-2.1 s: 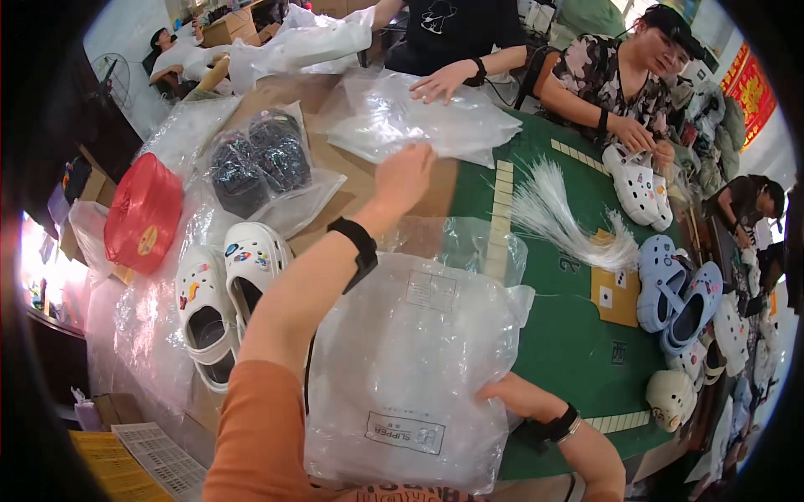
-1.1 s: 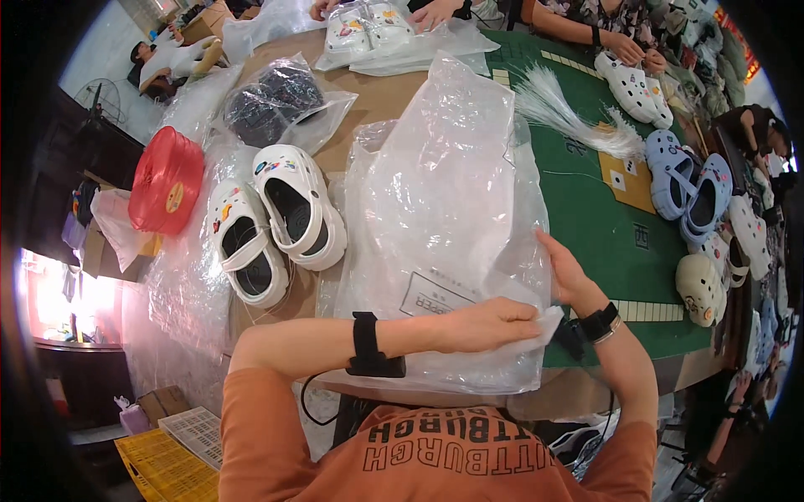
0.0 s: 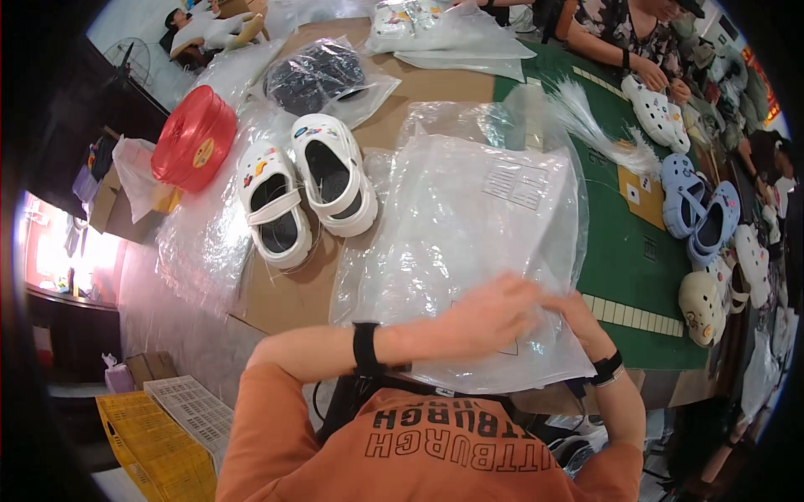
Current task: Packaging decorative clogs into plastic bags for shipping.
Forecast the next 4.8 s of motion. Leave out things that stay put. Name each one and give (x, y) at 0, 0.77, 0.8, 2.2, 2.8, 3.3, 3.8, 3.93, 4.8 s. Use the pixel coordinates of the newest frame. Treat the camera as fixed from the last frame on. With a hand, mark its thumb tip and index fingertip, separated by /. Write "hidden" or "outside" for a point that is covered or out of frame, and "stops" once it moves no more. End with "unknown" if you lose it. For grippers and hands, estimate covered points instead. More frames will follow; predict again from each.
frosted plastic slipper bag: (484, 251) (454, 280) (454, 279) (472, 255) (472, 255) (472, 255) hidden hidden hidden
frosted plastic slipper bag: hidden (771, 216) (771, 216) (607, 102) (608, 120) (501, 216) (475, 256) (469, 257) (460, 259)
left hand: (532, 323)/(548, 297) (460, 243)/(469, 208) (476, 234)/(483, 194) (520, 251)/(537, 229) (579, 208)/(579, 202) (462, 212)/(470, 172) (402, 291)/(385, 235) (394, 285)/(385, 229) (488, 257)/(502, 216)
right hand: (543, 302)/(533, 282) (542, 318)/(531, 311) (543, 318)/(532, 311) (634, 156)/(636, 133) (622, 199)/(615, 177) (607, 226)/(615, 201) (537, 335)/(549, 289) (540, 328)/(565, 283) (495, 366)/(502, 322)

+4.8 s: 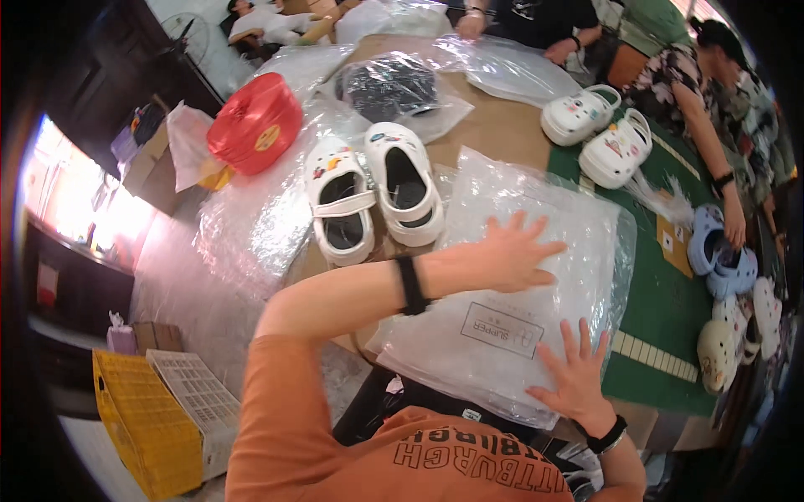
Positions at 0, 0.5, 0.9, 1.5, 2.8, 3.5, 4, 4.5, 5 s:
pair of white clogs with colorful charms: (373, 195) (373, 195) (373, 195) (371, 187) (547, 276) (526, 202) (566, 273) (556, 248) (495, 232)
left hand: (542, 283)/(557, 248) (547, 257)/(554, 229) (382, 177)/(350, 192) (376, 181)/(355, 182) (536, 273)/(536, 259) (511, 195)/(505, 184) (566, 272)/(561, 258) (555, 234)/(549, 227) (479, 231)/(479, 218)
right hand: (529, 388)/(542, 346) (520, 396)/(532, 351) (520, 396)/(530, 352) (516, 390)/(527, 343) (521, 391)/(532, 348) (541, 391)/(558, 337) (533, 390)/(539, 343) (540, 381)/(544, 351) (516, 405)/(516, 375)

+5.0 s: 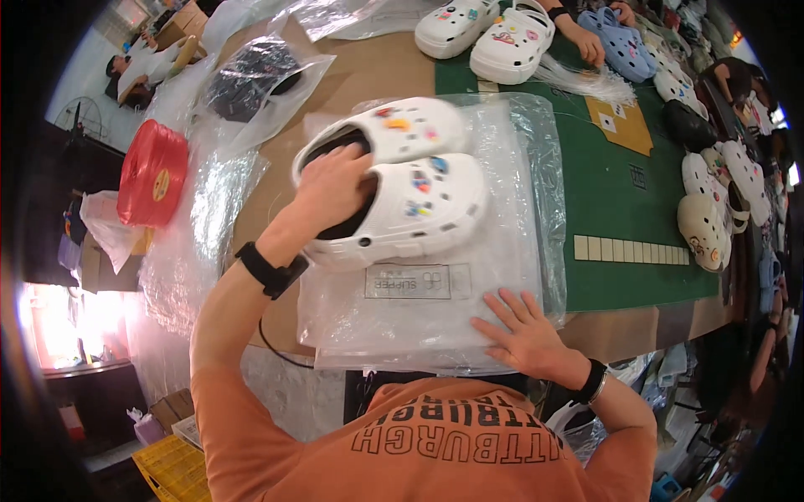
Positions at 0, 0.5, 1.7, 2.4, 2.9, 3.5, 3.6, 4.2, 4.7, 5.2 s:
pair of white clogs with colorful charms: (392, 178) (389, 181) (426, 214) (431, 212) stops
beige clog with cartoon charms: (703, 232) (703, 232) (700, 226) (777, 182) hidden (649, 260) (632, 270) (626, 238) stops
beige clog with flower charms: (731, 195) (731, 195) (731, 195) (731, 195) (741, 182) (682, 192) (682, 197) (667, 184) (670, 204) (658, 216)
left hand: (374, 184)/(369, 170) (354, 189)/(366, 169) (378, 224)/(381, 205) (388, 226)/(386, 209) stops
right hand: (491, 351)/(478, 320) (492, 340)/(487, 329) (702, 247)/(706, 248) unknown

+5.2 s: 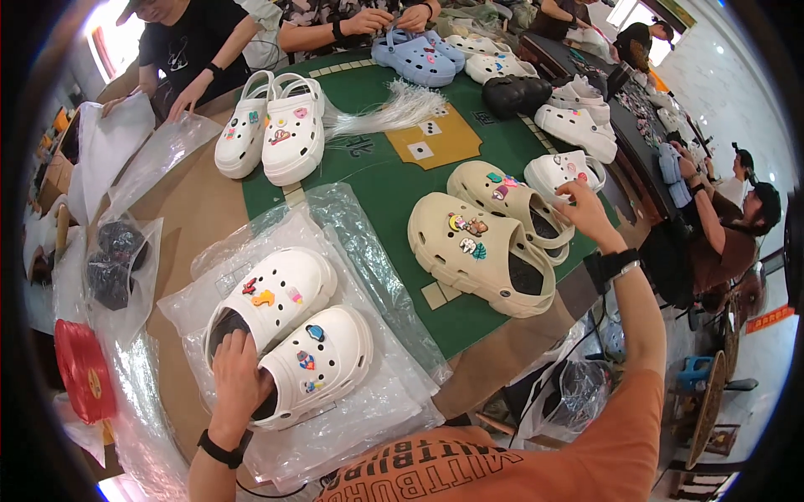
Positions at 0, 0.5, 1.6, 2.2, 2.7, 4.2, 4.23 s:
pair of white clogs with colorful charms: (289, 336) (293, 331) (293, 330) (228, 319) (201, 339) (165, 369) (165, 369)
beige clog with flower charms: (509, 207) (495, 197) (515, 256) (495, 299) stops
frosted plastic slipper bag with white backing: hidden hidden hidden hidden (344, 280) (330, 329) (329, 328)
left hand: (262, 368)/(253, 351) (279, 358)/(263, 333) (283, 342)/(267, 332) (209, 332)/(204, 321) (183, 361)/(177, 340) (305, 259)/(290, 210) (311, 248)/(294, 201)
right hand: (559, 211)/(556, 196) (523, 215)/(512, 198) (529, 253)/(541, 242) (405, 419)/(376, 393) (395, 419)/(373, 398) (423, 407)/(404, 389) (425, 400)/(410, 377)

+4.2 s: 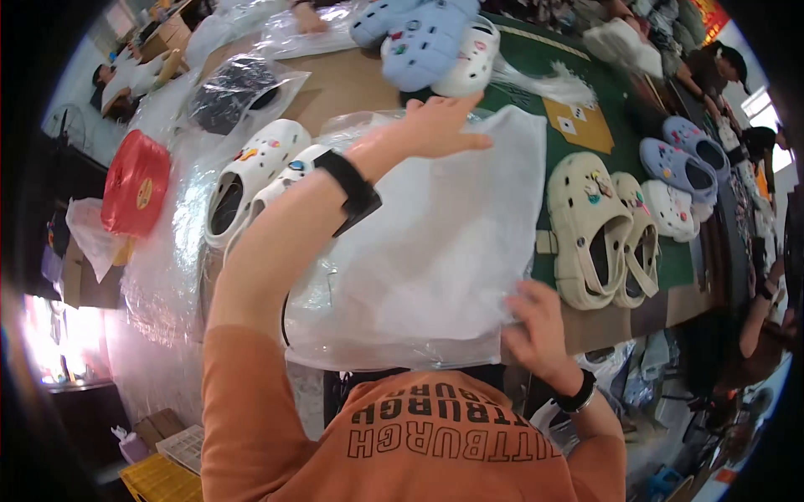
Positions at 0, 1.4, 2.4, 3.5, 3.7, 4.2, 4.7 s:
frosted plastic slipper bag with white backing: (442, 228) (406, 185) (401, 176) (420, 111) (440, 86) (467, 233) (466, 243)
left hand: (478, 143)/(477, 102) (339, 60)/(348, 19) (528, 100)/(521, 97) outside outside (430, 329)/(455, 304) (333, 291)/(318, 258)
right hand: (503, 331)/(508, 298) (550, 243)/(549, 226) (455, 285)/(467, 217) (576, 228)/(565, 216) (603, 179)/(594, 169) (604, 182)/(597, 172) (603, 175)/(607, 149)

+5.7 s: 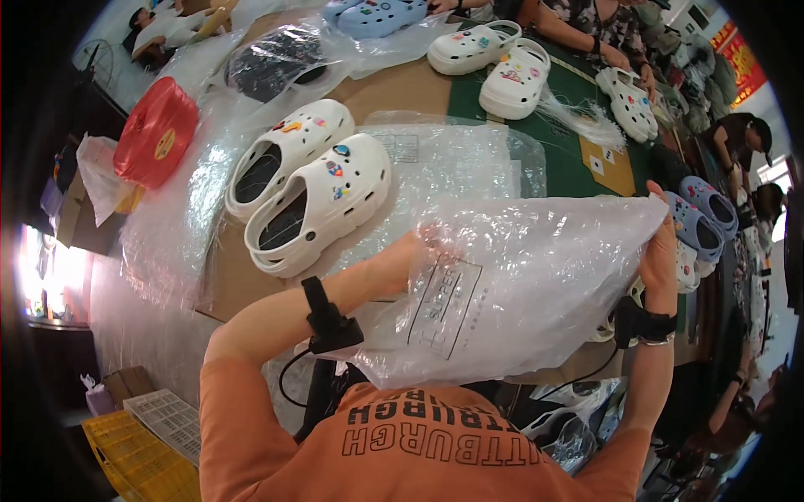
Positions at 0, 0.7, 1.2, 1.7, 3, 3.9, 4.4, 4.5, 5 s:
pair of white clogs with colorful charms: (306, 184) (306, 184) (306, 184) (306, 184) (306, 184) (306, 184) (306, 184) (312, 183) (273, 168)
frosted plastic slipper bag with white backing: (515, 286) (409, 215) (410, 235) (407, 230) (429, 198) (466, 203) (477, 211) (477, 208) (472, 189)
left hand: (449, 245)/(451, 231) (272, 193)/(269, 182) (239, 231)/(210, 194) (267, 215)/(287, 187) (395, 258)/(399, 218) (377, 277)/(416, 268) (288, 189)/(270, 152) (291, 195)/(273, 162) (238, 195)/(244, 172)
right hand: (649, 208)/(646, 184) (582, 175)/(561, 171) (536, 207)/(528, 206) (549, 244)/(554, 215) (533, 279)/(515, 277) (544, 310)/(519, 292) (576, 292)/(571, 253) (577, 288)/(572, 249) (544, 259)/(561, 206)

